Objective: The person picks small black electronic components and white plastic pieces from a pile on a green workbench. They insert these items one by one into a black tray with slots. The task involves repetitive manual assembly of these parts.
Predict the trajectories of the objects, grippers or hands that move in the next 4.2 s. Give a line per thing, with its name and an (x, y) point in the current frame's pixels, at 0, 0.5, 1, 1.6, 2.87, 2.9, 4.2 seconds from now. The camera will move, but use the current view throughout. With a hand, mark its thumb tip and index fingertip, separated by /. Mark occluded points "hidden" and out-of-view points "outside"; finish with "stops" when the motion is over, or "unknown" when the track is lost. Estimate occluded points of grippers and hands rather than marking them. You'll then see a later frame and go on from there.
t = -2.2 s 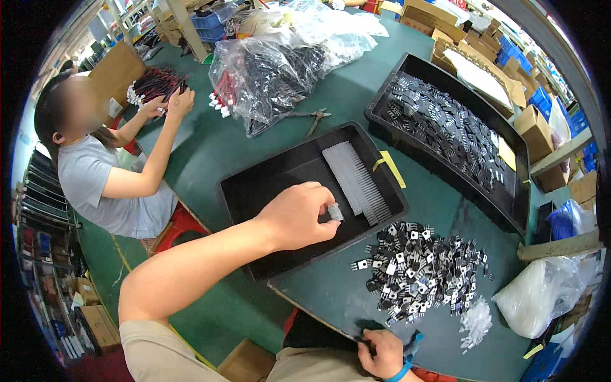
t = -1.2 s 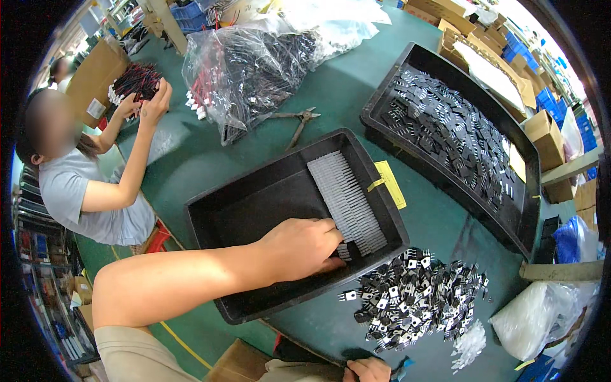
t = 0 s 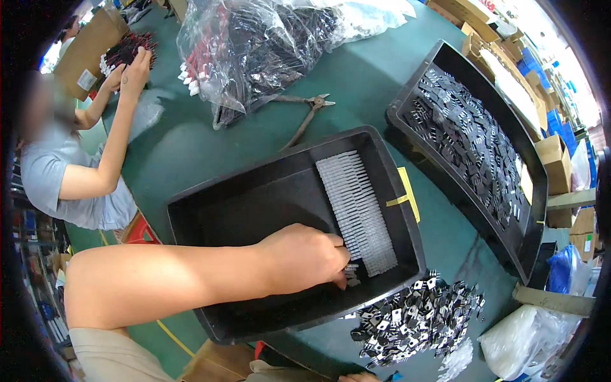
left hand: (340, 285)/(326, 268) (333, 283)/(325, 284) (337, 278)/(338, 281) (337, 286)/(347, 289) (337, 275)/(346, 279) (338, 274)/(348, 278) (347, 286)/(362, 271)

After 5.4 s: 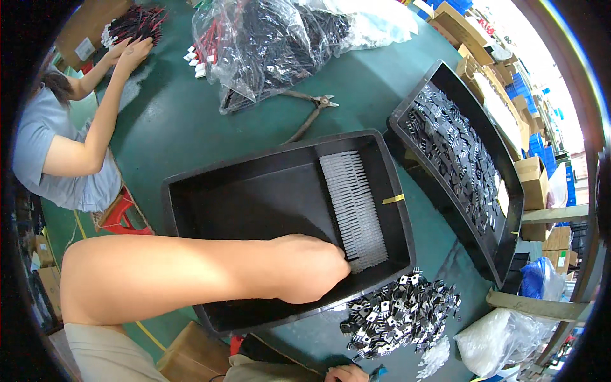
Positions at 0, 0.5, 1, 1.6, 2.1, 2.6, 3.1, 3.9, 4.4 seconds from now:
stack of black three-pin components: hidden hidden hidden hidden hidden (371, 357) (361, 358) (371, 360) (383, 361)
left hand: (318, 280)/(325, 277) (320, 267)/(330, 262) (329, 253)/(327, 243) (361, 372)/(367, 363) (359, 362)/(365, 358) (366, 361)/(373, 355) (360, 359)/(362, 358) (366, 368)/(374, 361) (378, 362)/(385, 353)
right hand: (332, 371)/(334, 373) (331, 371)/(333, 370) (331, 371)/(332, 368) (381, 345)/(404, 331) (384, 348)/(399, 341) (392, 354)/(398, 348) (367, 360)/(379, 356) (392, 370)/(398, 366) (391, 370)/(394, 367)

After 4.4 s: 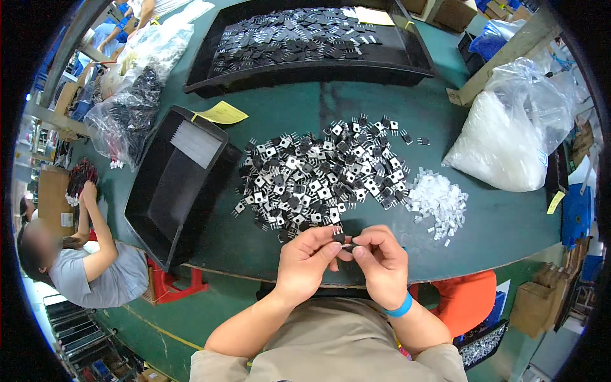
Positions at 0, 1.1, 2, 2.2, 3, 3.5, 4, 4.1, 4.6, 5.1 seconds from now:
stack of black three-pin components: (339, 240) (318, 242) (325, 244) (323, 243) (331, 239) (336, 245) (327, 240) (328, 239) (342, 243) (319, 250)
left hand: (337, 245)/(342, 231) (315, 250)/(319, 243) (325, 254)/(324, 247) (322, 254)/(322, 247) (327, 247)/(327, 242) (334, 255)/(331, 245) (326, 252)/(324, 243) (327, 252)/(324, 244) (340, 255)/(337, 243) (322, 263)/(316, 248)
right hand: (357, 246)/(358, 241) (337, 236)/(343, 230) (342, 241)/(345, 230) (330, 221)/(335, 205) (345, 246)/(345, 237) (342, 253)/(342, 248) (350, 237)/(359, 224) (354, 236)/(361, 226) (350, 252)/(347, 239) (347, 240)/(347, 227)

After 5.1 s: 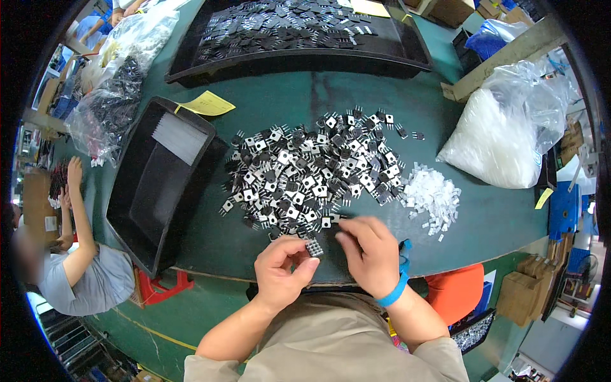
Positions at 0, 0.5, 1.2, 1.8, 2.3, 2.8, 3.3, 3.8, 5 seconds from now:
stack of black three-pin components: (314, 248) (321, 240) (351, 246) (367, 249) (373, 260) (374, 263) (375, 263) (372, 263) (376, 258)
small white plastic sleeve: hidden hidden hidden hidden (390, 246) (381, 253) (380, 254) (373, 255) hidden
left hand: (317, 261)/(311, 247) (320, 252)/(317, 241) (348, 255)/(344, 244) (364, 261)/(363, 243) (369, 273)/(371, 250) (369, 275)/(371, 253) (369, 275)/(371, 253) (366, 274)/(371, 253) (372, 271)/(373, 249)
right hand: (343, 238)/(343, 225) (363, 237)/(348, 227) (360, 255)/(358, 251) (413, 221)/(417, 215) (395, 250)/(400, 246) (389, 256)/(391, 251) (392, 257)/(389, 247) (407, 246)/(403, 235) (396, 254)/(389, 245)

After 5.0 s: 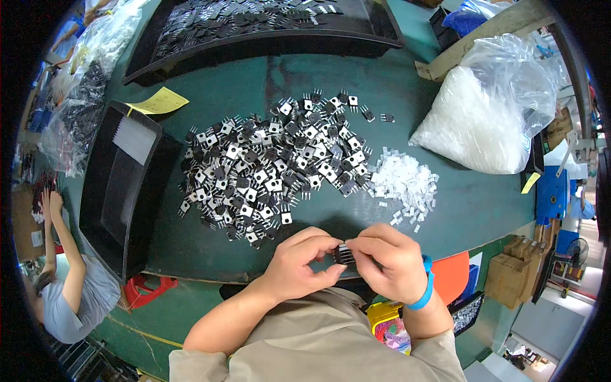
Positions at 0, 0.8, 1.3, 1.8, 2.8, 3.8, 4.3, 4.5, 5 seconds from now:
stack of black three-pin components: (344, 254) (342, 261) (340, 258) (345, 257) (345, 257) (331, 251) (336, 252) (340, 253) (341, 254)
right hand: (364, 251)/(354, 241) (410, 214)/(415, 207) (408, 220)/(417, 205) (365, 256)/(358, 249) (407, 221)/(407, 214) (356, 254)/(350, 244) (359, 253)/(354, 248) (358, 257)/(349, 251) (369, 259)/(354, 254)

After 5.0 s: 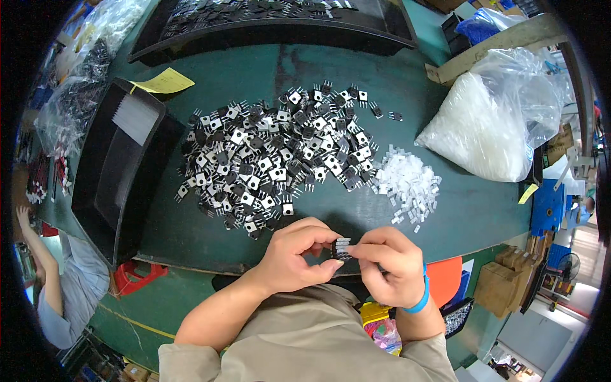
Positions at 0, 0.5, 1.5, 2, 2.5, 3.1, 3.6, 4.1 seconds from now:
right hand: (370, 256)/(356, 250) (387, 197)/(393, 189) (361, 254)/(363, 248) (363, 257)/(364, 248) (366, 256)/(366, 251) (369, 261)/(359, 255) (394, 207)/(399, 204) (366, 252)/(371, 246)

